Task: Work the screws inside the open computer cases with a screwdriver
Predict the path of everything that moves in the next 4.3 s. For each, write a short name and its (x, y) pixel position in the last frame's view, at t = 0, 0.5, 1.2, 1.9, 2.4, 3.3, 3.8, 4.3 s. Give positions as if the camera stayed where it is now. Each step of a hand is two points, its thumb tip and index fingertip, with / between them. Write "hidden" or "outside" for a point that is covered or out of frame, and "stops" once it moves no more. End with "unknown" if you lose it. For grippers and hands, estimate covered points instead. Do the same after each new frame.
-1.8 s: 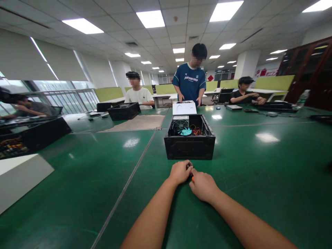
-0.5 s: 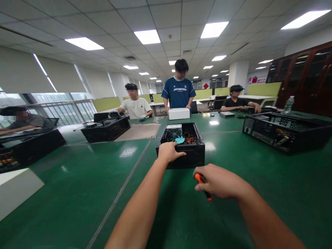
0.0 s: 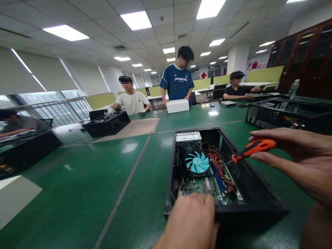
open black computer case with turquoise fan: (213, 178) (223, 188) (223, 190) (224, 192) (194, 138) stops
orange and black screwdriver: (252, 149) (223, 167) (214, 171) (192, 172) (197, 178) (205, 186) (208, 189) (208, 189)
left hand: (213, 223)/(208, 212) (221, 240)/(223, 235) (220, 239)/(220, 236) (220, 240)/(220, 234) unknown
right hand: (256, 156)/(253, 137) (229, 168)/(218, 162) (216, 173)/(207, 172) (191, 178)/(194, 175) unknown

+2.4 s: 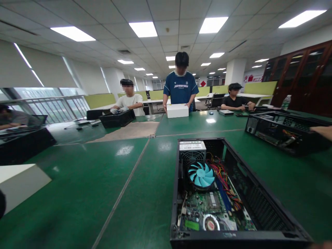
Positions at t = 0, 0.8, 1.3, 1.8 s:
orange and black screwdriver: (199, 183) (205, 192) (208, 196) (208, 195)

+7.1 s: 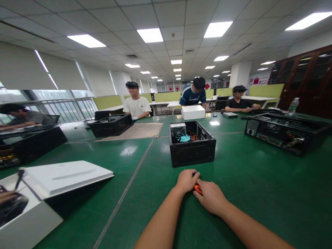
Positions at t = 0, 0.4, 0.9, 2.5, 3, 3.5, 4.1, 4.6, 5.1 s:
open black computer case with turquoise fan: (192, 144) (192, 144) (193, 142) hidden hidden (212, 210) (212, 209) (204, 183) (198, 163)
orange and black screwdriver: (198, 189) (198, 189) (197, 189) (211, 183) (207, 178) (180, 190) (179, 188) hidden hidden
left hand: (200, 177)/(197, 176) (200, 176)/(197, 176) (196, 147)/(193, 140) unknown
right hand: (195, 192)/(195, 185) (196, 191)/(195, 185) (198, 194)/(195, 185) (216, 184)/(209, 181) (210, 178)/(206, 178) (186, 190)/(178, 192) (179, 193)/(178, 190) unknown

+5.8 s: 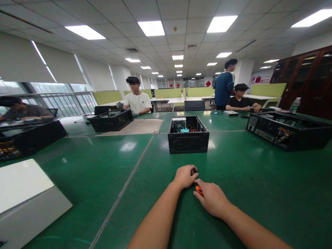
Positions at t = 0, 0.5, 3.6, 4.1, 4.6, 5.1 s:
open black computer case with turquoise fan: (188, 135) (188, 135) hidden hidden (200, 173) (191, 140)
orange and black screwdriver: (199, 190) (198, 190) (176, 178) (185, 186) (192, 193) (199, 200)
left hand: (198, 175)/(196, 172) (193, 148)/(191, 142) unknown
right hand: (196, 191)/(194, 183) (198, 193)/(194, 181) (175, 184)/(177, 180) unknown

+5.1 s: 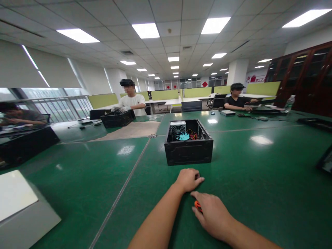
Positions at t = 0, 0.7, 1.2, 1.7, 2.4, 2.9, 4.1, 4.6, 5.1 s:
open black computer case with turquoise fan: (189, 142) (189, 142) (190, 141) (199, 187) (205, 194) (206, 194) (210, 197) (210, 192) (200, 183)
orange and black screwdriver: (198, 205) (198, 204) (203, 206) (265, 172) (209, 170) (205, 170) (180, 183) (186, 208) (193, 238)
left hand: (203, 179)/(197, 178) (201, 176)/(196, 175) (191, 148)/(186, 144) (200, 230)/(198, 230) (213, 244)/(214, 244) (212, 243)/(213, 243) (217, 240)/(221, 245) (215, 237)/(213, 242) (191, 212)/(196, 204)
right hand: (196, 207)/(190, 196) (195, 209)/(190, 198) (202, 213)/(198, 208) (271, 173)/(269, 159) (211, 171)/(203, 166) (207, 172)/(200, 166) (180, 187)/(180, 183) unknown

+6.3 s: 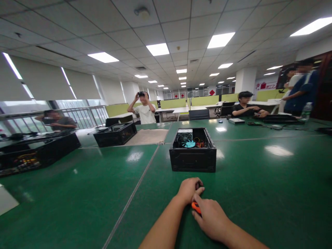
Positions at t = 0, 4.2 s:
open black computer case with turquoise fan: (193, 149) (209, 189)
left hand: (204, 190)/(201, 186) (212, 228)/(214, 222)

